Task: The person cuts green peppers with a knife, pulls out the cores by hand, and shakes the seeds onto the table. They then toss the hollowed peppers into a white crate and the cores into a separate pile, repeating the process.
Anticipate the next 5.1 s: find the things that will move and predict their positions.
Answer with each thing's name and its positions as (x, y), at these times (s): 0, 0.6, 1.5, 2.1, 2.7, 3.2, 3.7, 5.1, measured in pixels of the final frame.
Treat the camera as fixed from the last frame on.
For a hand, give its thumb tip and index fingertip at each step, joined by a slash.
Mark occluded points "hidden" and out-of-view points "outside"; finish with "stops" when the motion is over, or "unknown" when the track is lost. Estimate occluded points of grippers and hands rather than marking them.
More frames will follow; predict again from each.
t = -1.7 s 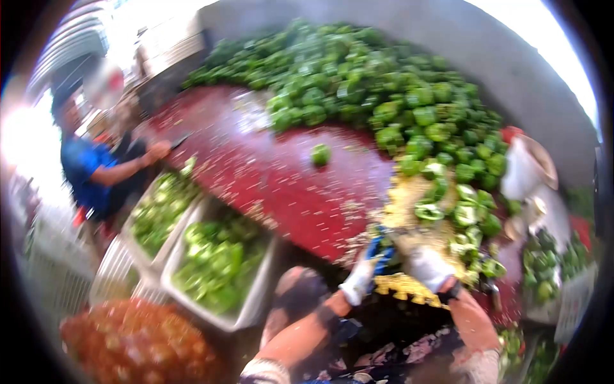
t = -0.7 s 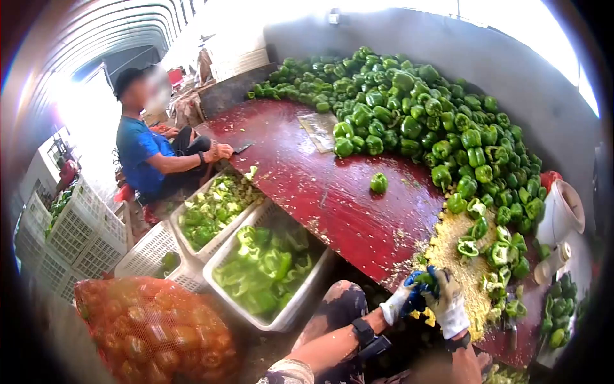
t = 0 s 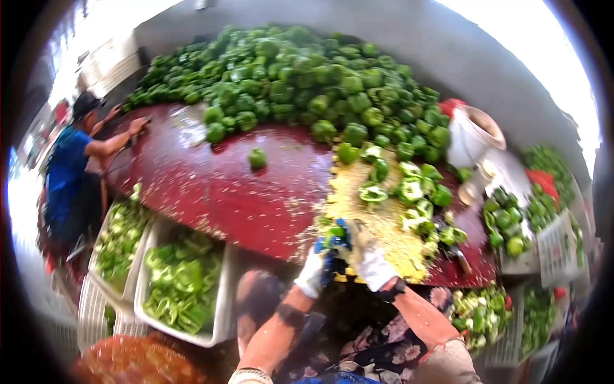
cut green pepper: (336, 233) (380, 222) hidden hidden hidden hidden hidden hidden
cut green pepper: (372, 194) (372, 194) (369, 194) (316, 223) (329, 227) (332, 235) (365, 195) hidden
cut green pepper: (380, 171) (380, 171) (380, 171) (380, 171) (380, 171) (380, 171) (380, 171) (353, 200)
left hand: (332, 240)/(340, 235) (364, 248)/(358, 223) (328, 232)/(327, 223) (307, 225)/(321, 216) (329, 230)/(333, 217) (317, 227)/(332, 220) (315, 228)/(326, 219) (324, 231)/(330, 225)
right hand: (339, 246)/(347, 219) (396, 216)/(388, 213) (374, 203)/(373, 195) (338, 225)/(338, 208) (336, 234)/(337, 225) (369, 235)/(373, 213) (370, 208)/(369, 198) (371, 198)/(370, 190)

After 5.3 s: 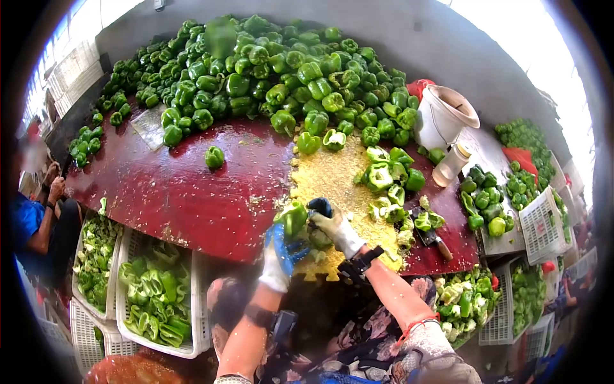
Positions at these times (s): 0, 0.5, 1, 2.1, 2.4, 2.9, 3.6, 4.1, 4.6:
cut green pepper: (293, 220) (287, 222) (290, 228) (302, 234) (301, 239) (297, 237) (361, 205) hidden hidden
pepper core with green top: hidden hidden hidden hidden hidden hidden (320, 244) (302, 238) (314, 241)
left hand: (278, 223)/(287, 218) (272, 222)/(283, 213) (288, 229)/(283, 212) (298, 238)/(299, 230) (297, 238)/(306, 230) (296, 241)/(289, 226) (323, 254)/(308, 220) (312, 249)/(283, 218) (299, 251)/(291, 221)
right hand: (312, 210)/(312, 202) (292, 229)/(291, 209) (290, 230)/(290, 209) (297, 236)/(300, 220) (295, 247)/(304, 227) (292, 245)/(296, 220) (367, 191)/(365, 186) (301, 250)/(311, 222) (307, 251)/(313, 228)

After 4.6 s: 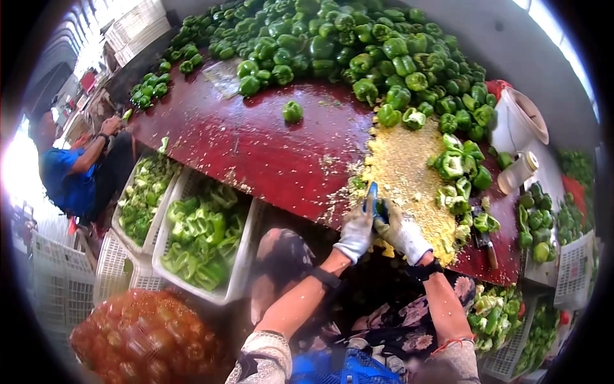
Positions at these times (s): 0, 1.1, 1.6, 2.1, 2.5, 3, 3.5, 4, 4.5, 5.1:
cut green pepper: (451, 164) (451, 164) (451, 164) (451, 164) (447, 158) (430, 156) (408, 169) (378, 193) (376, 195) (377, 199)
pepper core with green top: (381, 211) (373, 210) (369, 202) hidden hidden hidden hidden hidden hidden hidden
left hand: (363, 219)/(364, 187) (372, 212)/(365, 191) (377, 207)/(369, 191) (418, 237)/(418, 202) (397, 210)/(393, 193) (380, 204)/(372, 187) (362, 193)/(358, 183) (371, 187)/(376, 176) (386, 197)/(370, 176) (373, 195)/(380, 190)
right hand: (373, 220)/(384, 198) (379, 212)/(377, 203) (347, 192)/(349, 162) (442, 185)/(454, 175) (448, 169)/(452, 155) (425, 167)/(440, 138) (404, 178)/(415, 155) (386, 192)/(390, 170) (385, 190)/(384, 185) (388, 192)/(390, 172)

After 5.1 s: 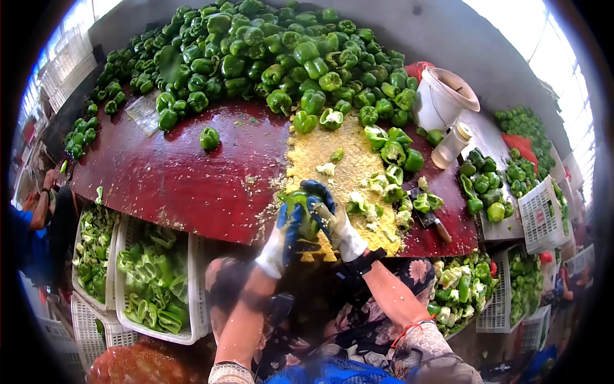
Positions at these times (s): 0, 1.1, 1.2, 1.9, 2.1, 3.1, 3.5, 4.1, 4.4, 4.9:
cut green pepper: (299, 210) (301, 211) (302, 214) (298, 205) (304, 205) (339, 159) (314, 176) (194, 193) hidden hidden
pale pepper core: hidden hidden hidden hidden hidden (304, 207) (304, 207) (295, 210) (284, 209) (336, 179)
left hand: (295, 207)/(302, 200) (303, 217)/(303, 193) (300, 218)/(300, 194) (301, 207)/(296, 194) (306, 208)/(297, 193) (315, 212)/(299, 187) (319, 209)/(302, 189) (293, 210)/(293, 199) (296, 214)/(285, 198) (327, 215)/(320, 202)
right hand: (308, 201)/(307, 181) (299, 221)/(296, 193) (296, 227)/(293, 197) (299, 194)/(296, 182) (311, 189)/(304, 184) (340, 165)/(349, 151) (315, 185)/(330, 159) (232, 198)/(241, 163) (313, 214)/(307, 193) (400, 149)/(398, 134)

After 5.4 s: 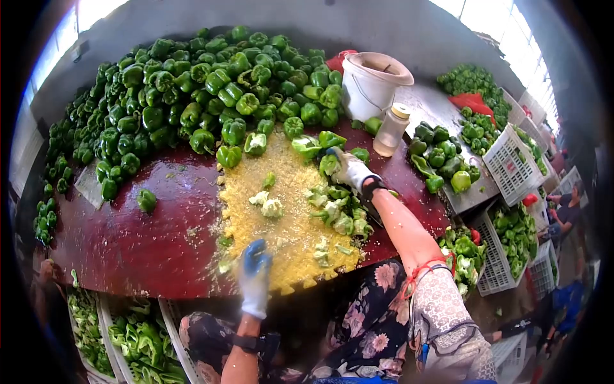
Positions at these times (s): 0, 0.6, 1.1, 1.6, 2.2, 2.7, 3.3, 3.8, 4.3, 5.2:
cut green pepper: (330, 164) (238, 248) (237, 255) (238, 257) (260, 261) (292, 211) hidden hidden hidden hidden
whole green pepper: (359, 156) (359, 156) (359, 156) (359, 156) (359, 156) (359, 156) (359, 156) (349, 159) (247, 253) (267, 246)
wooden-handled knife: (387, 220) (387, 220) (387, 220) (387, 220) (387, 220) (387, 220) (387, 220) (387, 220) (387, 220) (401, 201)
left hand: (266, 251)/(258, 240) (231, 254)/(240, 241) (245, 258)/(234, 244) (241, 255)/(225, 237) (250, 260)/(239, 235) (234, 247)/(224, 235) (250, 249)/(232, 232) (268, 246)/(254, 229) (265, 260)/(243, 236) (244, 258)/(235, 252)
right hand: (336, 167)/(330, 144) (241, 248)/(236, 218) (233, 259)/(233, 234) (232, 269)/(226, 247) (252, 262)/(244, 252) (287, 223)/(287, 198) (282, 176)/(304, 145) (346, 170)/(352, 145) (270, 267)/(246, 240) (407, 205)/(410, 193)

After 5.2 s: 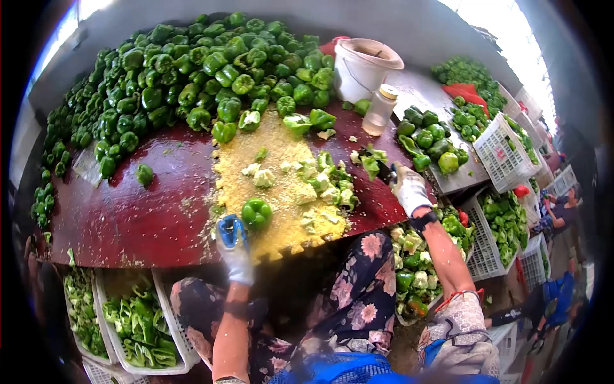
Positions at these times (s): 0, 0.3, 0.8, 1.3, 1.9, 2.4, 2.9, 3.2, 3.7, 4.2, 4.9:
cut green pepper: (322, 120) (322, 120) (322, 120) (322, 120) (322, 120) (322, 120) (314, 120) (246, 173) (224, 211) (226, 217) (241, 214)
wooden-handled knife: (387, 174) (336, 174) (335, 175) (267, 192) (314, 148) (353, 136) (360, 148) stops
left hand: (235, 223)/(227, 217) (239, 229)/(223, 218) (238, 223)/(225, 218) (232, 220)/(230, 219) (254, 218)/(242, 211) (254, 217)/(245, 211) (251, 218)/(242, 211) (226, 212)/(227, 202) (222, 219)/(218, 203) (243, 228)/(218, 214) (250, 229)/(233, 213)
right hand: (393, 178)/(395, 167) (347, 193)/(349, 170) (347, 184)/(349, 166) (288, 217)/(289, 199) (318, 168)/(326, 159) (347, 136)/(361, 124) (310, 129)/(319, 113) (266, 181)/(248, 173) (232, 208)/(233, 188) (227, 214)/(230, 194) (230, 222)/(234, 205)

